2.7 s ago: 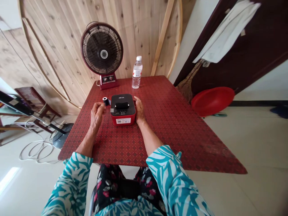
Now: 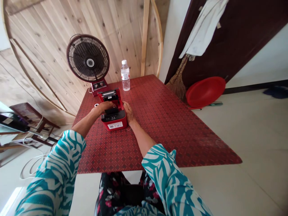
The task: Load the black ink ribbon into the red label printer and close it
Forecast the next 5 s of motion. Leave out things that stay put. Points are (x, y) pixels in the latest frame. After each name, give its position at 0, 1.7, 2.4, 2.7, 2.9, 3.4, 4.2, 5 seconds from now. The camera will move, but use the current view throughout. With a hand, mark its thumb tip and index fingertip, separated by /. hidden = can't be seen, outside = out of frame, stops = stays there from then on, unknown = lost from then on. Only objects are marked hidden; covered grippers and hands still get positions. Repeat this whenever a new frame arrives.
black ribbon roll with white core: (96, 106) (96, 106) (86, 104) (96, 101) (111, 107) (109, 109) (112, 109) hidden

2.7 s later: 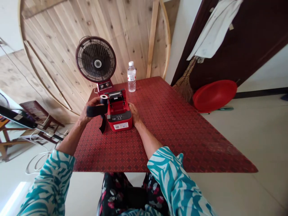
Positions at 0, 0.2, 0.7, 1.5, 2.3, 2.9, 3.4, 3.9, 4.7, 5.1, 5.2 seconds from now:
black ribbon roll with white core: (104, 101) (117, 107) (115, 109) (118, 109) stops
left hand: (104, 106)/(104, 101) (115, 110)/(117, 104) (116, 112)/(119, 112) (117, 117)/(118, 116) (115, 122)/(113, 114) (109, 117)/(112, 113) (114, 127)/(111, 116) (115, 125)/(112, 115) (109, 115)/(110, 117) (109, 115)/(108, 117) (109, 115)/(108, 119)

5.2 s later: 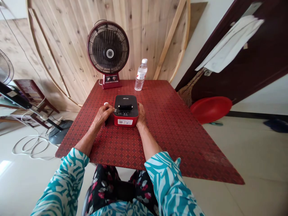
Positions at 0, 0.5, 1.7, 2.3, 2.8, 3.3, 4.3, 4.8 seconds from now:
black ribbon roll with white core: (126, 104) (126, 104) (126, 104) (126, 102) (126, 105) (125, 105) (104, 99) (105, 99)
left hand: (115, 109)/(112, 112) (114, 108)/(115, 106) (115, 108)/(116, 101) (123, 100)/(123, 100) (123, 106)/(126, 106) (121, 105)/(127, 102) (106, 102)/(100, 96) (107, 110)/(106, 104)

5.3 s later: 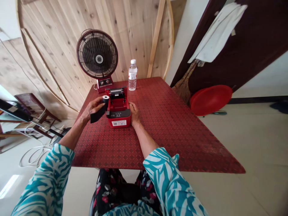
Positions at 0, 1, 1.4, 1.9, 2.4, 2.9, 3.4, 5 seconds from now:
black ribbon roll with white core: (105, 101) (117, 109) (117, 110) hidden hidden hidden hidden (116, 107)
left hand: (104, 105)/(106, 100) (118, 105)/(118, 105) (111, 112)/(117, 113) (115, 116)/(109, 106) (104, 112)/(111, 109) (106, 112)/(109, 104) (107, 112)/(105, 111) (118, 108)/(120, 105)
right hand: (130, 104)/(127, 103) (129, 104)/(127, 102) (132, 99)/(128, 98) (132, 93)/(124, 96) (132, 101)/(126, 102) (131, 102)/(127, 99) stops

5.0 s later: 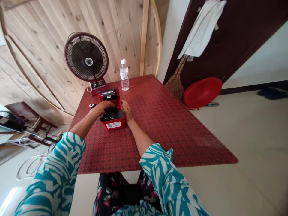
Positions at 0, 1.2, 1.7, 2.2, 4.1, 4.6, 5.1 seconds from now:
black ribbon roll with white core: (92, 106) (92, 106) (92, 106) hidden (112, 112) stops
black ribbon roll with white core: (110, 109) (91, 115) stops
left hand: (113, 110)/(114, 107) (94, 116)/(89, 112) (88, 110)/(86, 107) unknown

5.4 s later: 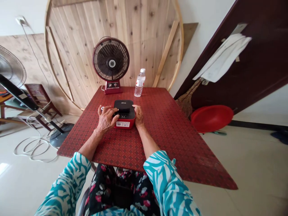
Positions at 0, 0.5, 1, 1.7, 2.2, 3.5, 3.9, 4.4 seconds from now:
black ribbon roll with white core: (123, 111) (123, 111) (123, 111) (123, 111) (123, 111) (121, 110) (122, 109) (125, 104)
left hand: (118, 116)/(118, 111) (100, 110)/(101, 108) (109, 112)/(110, 110) (115, 115)/(114, 111) (114, 114)/(113, 111) (121, 111)/(124, 111) (122, 112)/(125, 111) (122, 107)/(124, 102)

